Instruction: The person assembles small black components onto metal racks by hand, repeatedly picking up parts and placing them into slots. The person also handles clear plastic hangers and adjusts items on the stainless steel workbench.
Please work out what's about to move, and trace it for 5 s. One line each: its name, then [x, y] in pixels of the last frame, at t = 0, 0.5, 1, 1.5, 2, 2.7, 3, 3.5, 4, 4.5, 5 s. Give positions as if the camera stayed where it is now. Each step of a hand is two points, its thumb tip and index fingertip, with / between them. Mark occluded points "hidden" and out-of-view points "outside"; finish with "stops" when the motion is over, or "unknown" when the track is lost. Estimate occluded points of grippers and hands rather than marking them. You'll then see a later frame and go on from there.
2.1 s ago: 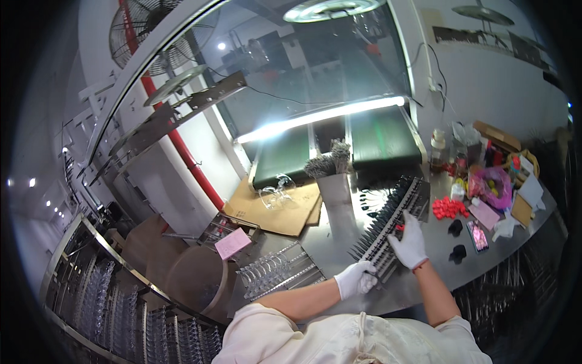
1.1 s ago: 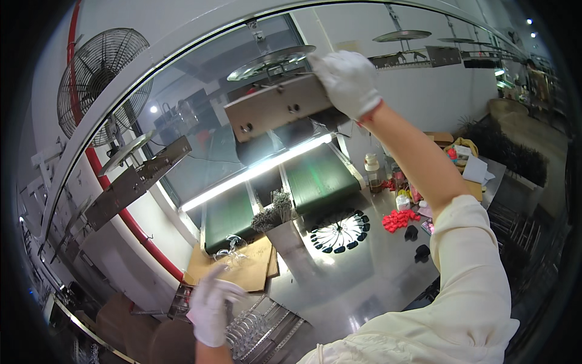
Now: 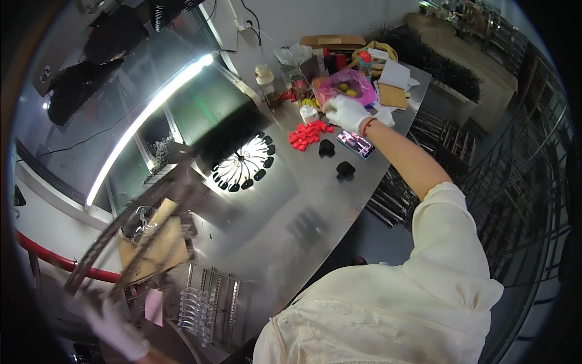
empty metal rack: [145, 232] [283, 231] [272, 222] stops
spoked wheel of black lenses: [242, 160] [242, 160] [245, 160] [260, 172] [272, 217] stops
pair of clear plastic visors on a sprue: [145, 223] [145, 223] [145, 223] [145, 223] [145, 223] [144, 209] [150, 224] [166, 217] [169, 225] [144, 219] [72, 216]
pair of clear plastic visors on a sprue: [145, 237] [145, 237] [145, 237] [145, 237] [145, 237] [144, 230] [168, 242] [178, 244] [174, 248] [171, 246] [177, 255]
left hand: [98, 293]/[88, 284] [235, 243]/[250, 252] [250, 279]/[242, 281] [205, 297]/[190, 283] [207, 293]/[196, 279] [195, 294]/[181, 284] [173, 294]/[170, 291] [180, 293]/[177, 294] [182, 255]/[183, 254] [173, 260]/[181, 257] [156, 270]/[153, 272]
right hand: [326, 113]/[326, 109] [303, 160]/[303, 159] [254, 159]/[255, 157] [281, 174]/[281, 168] [181, 232]/[179, 224] [151, 213]/[148, 204] [164, 224]/[161, 222] [177, 218]/[176, 214] [180, 230]/[178, 223] [154, 218]/[153, 212] [82, 219]/[80, 203]

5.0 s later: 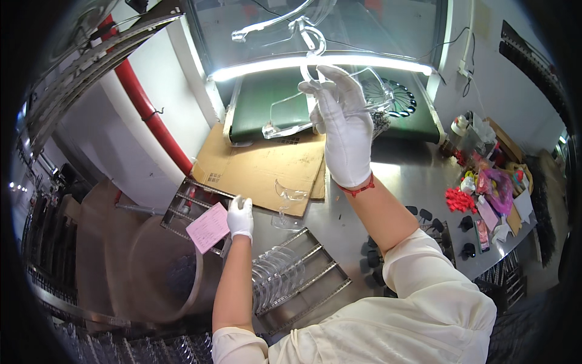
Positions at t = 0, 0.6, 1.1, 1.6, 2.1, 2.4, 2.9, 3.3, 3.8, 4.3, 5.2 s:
pair of clear plastic visors on a sprue: [313, 66] [254, 200] [267, 264] [145, 226] hidden hidden hidden hidden hidden hidden hidden
pair of clear plastic visors on a sprue: [288, 204] [288, 204] [288, 204] [288, 204] [286, 202] [278, 186] [285, 144] [301, 160] [241, 238] [258, 247] hidden
left hand: [249, 199]/[240, 195] [262, 213]/[255, 201] [277, 273]/[280, 273] [149, 240]/[153, 232] [308, 266]/[302, 241] [300, 261]/[294, 238] [285, 176]/[255, 142] [299, 162]/[292, 144] [246, 239]/[252, 242] [267, 262]/[272, 262] [307, 261]/[300, 230]
right hand: [322, 89]/[323, 68] [285, 245]/[271, 216] [307, 252]/[303, 246] [301, 253]/[313, 256] [285, 194]/[292, 180] [284, 175]/[288, 176] [334, 136]/[321, 147] [349, 154]/[333, 165] [324, 226]/[325, 229] [301, 233]/[311, 241] [306, 234]/[314, 234]

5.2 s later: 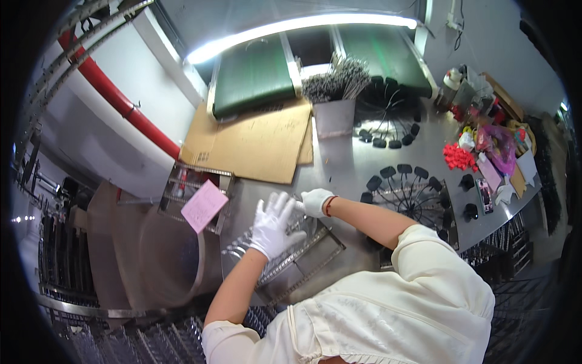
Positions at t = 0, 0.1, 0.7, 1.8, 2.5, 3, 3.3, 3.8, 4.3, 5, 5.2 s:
metal rack with clear visors: [286, 252] [286, 252] [286, 252] [286, 252] [286, 252] [286, 252] [286, 252] [286, 252] [289, 253] [276, 246] [272, 247]
thin metal wire rod: hidden hidden [319, 85] [209, 285] [217, 281] [238, 267] [259, 255] [265, 254] [283, 239] [269, 240] [266, 240]
left hand: [297, 229]/[286, 197] [309, 232]/[301, 200] [285, 214]/[271, 193] [204, 284]/[209, 280] [210, 281]/[217, 278] [225, 270]/[234, 267] [247, 261]/[255, 260] [237, 264]/[252, 272] [249, 269]/[245, 269] [240, 265]/[238, 269] [236, 263]/[236, 267]
right hand: [297, 201]/[306, 200] [302, 163]/[311, 164] [315, 93]/[315, 92] [226, 259]/[212, 246] [246, 256]/[226, 241] [244, 254]/[226, 239] [243, 253]/[228, 236] [264, 222]/[258, 204] [275, 201]/[274, 185] [300, 204]/[298, 199] [292, 203]/[291, 200]

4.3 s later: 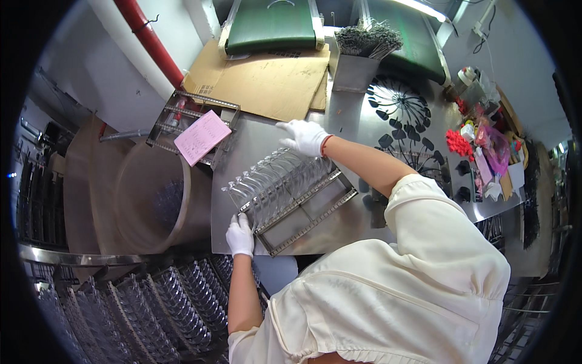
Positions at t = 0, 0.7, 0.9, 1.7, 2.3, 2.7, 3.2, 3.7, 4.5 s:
empty metal rack: [411, 177] [411, 177] [411, 177] [411, 177] [411, 177] [411, 177] [411, 177] [424, 185] [408, 189]
spoked wheel of black lenses: [406, 168] [406, 168] [406, 168] [406, 168] [406, 168] [406, 168] [416, 174] [414, 105] [454, 116]
metal rack with clear visors: [291, 197] [276, 189] [271, 190] [267, 188] [269, 192] [275, 189] stops
thin metal wire rod: [282, 185] [267, 183] [263, 183] [261, 183] [262, 181] hidden hidden hidden hidden
left hand: [241, 213]/[235, 214] [231, 209]/[227, 213] [227, 206]/[224, 211] [220, 209]/[215, 213] [227, 213]/[223, 215] [202, 215]/[199, 209] [303, 191]/[304, 177] [374, 205]/[373, 196] [386, 144]/[384, 132]
right hand: [283, 140]/[283, 124] [307, 149]/[305, 144] [298, 147]/[297, 144] [288, 147]/[289, 143] [294, 144]/[293, 143] [371, 140]/[373, 139] [417, 189]/[418, 189] [409, 113]/[408, 114] [435, 138]/[436, 122]

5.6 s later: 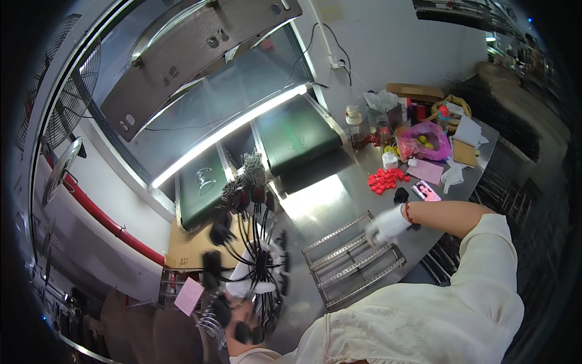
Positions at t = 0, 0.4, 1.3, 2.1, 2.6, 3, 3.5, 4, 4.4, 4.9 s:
spoked wheel of black lenses: [257, 266] [304, 261] [287, 259] [311, 219] [308, 202] [302, 229] [294, 259] [315, 230] [317, 262] [288, 232]
spoked wheel of black lenses: [265, 264] [304, 265] [291, 261] [301, 224] [299, 205] [296, 231] [292, 261] [315, 228] [317, 261] [288, 233]
handful of black lenses: hidden [319, 184] hidden [335, 177] [329, 176] [325, 175] [363, 212] [397, 247] [372, 230] [347, 213]
left hand: [280, 297]/[278, 252] [292, 301]/[321, 246] [296, 277]/[293, 246] [324, 237]/[324, 223] [324, 261]/[331, 215] [324, 239]/[311, 199] [317, 247]/[325, 229] [323, 235]/[314, 199] [334, 257]/[329, 246] [286, 239]/[281, 207]
right hand: [359, 234]/[352, 230] [330, 202]/[313, 196] [392, 206]/[386, 193] [346, 200]/[339, 183] [378, 224]/[373, 226] [341, 200]/[341, 189] [371, 191]/[367, 181] [406, 259]/[402, 264] [334, 228]/[332, 222] [337, 224]/[330, 208]

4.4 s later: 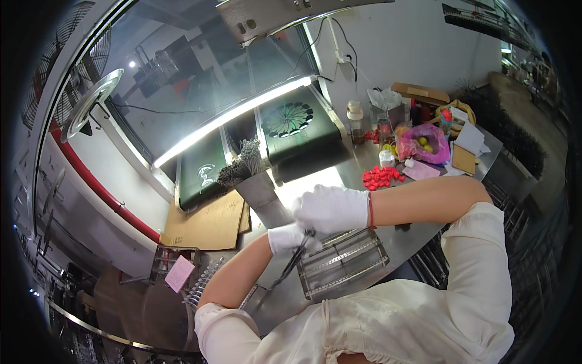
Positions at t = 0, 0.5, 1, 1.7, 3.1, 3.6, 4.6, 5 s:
spoked wheel of black lenses: [298, 250] [270, 218] [283, 224] [310, 215] [327, 203] [264, 187] hidden hidden
spoked wheel of black lenses: [301, 250] [275, 219] [287, 223] [307, 215] [324, 203] [265, 186] hidden hidden
handful of black lenses: [355, 225] [333, 206] [330, 236] [334, 234] [352, 266] [371, 268] [343, 283] [339, 282]
left hand: [315, 247]/[312, 236] [267, 224]/[267, 193] [283, 216]/[278, 196] [328, 212]/[303, 195] [334, 223]/[324, 192] [303, 156]/[292, 143] [361, 290]/[368, 290] [346, 289]/[352, 284]
right hand: [315, 218]/[314, 212] [322, 215]/[317, 200] [318, 235]/[313, 227] [326, 244]/[320, 232] [343, 264]/[336, 261] [356, 265]/[351, 260] [342, 290]/[334, 285] [348, 286]/[328, 272]

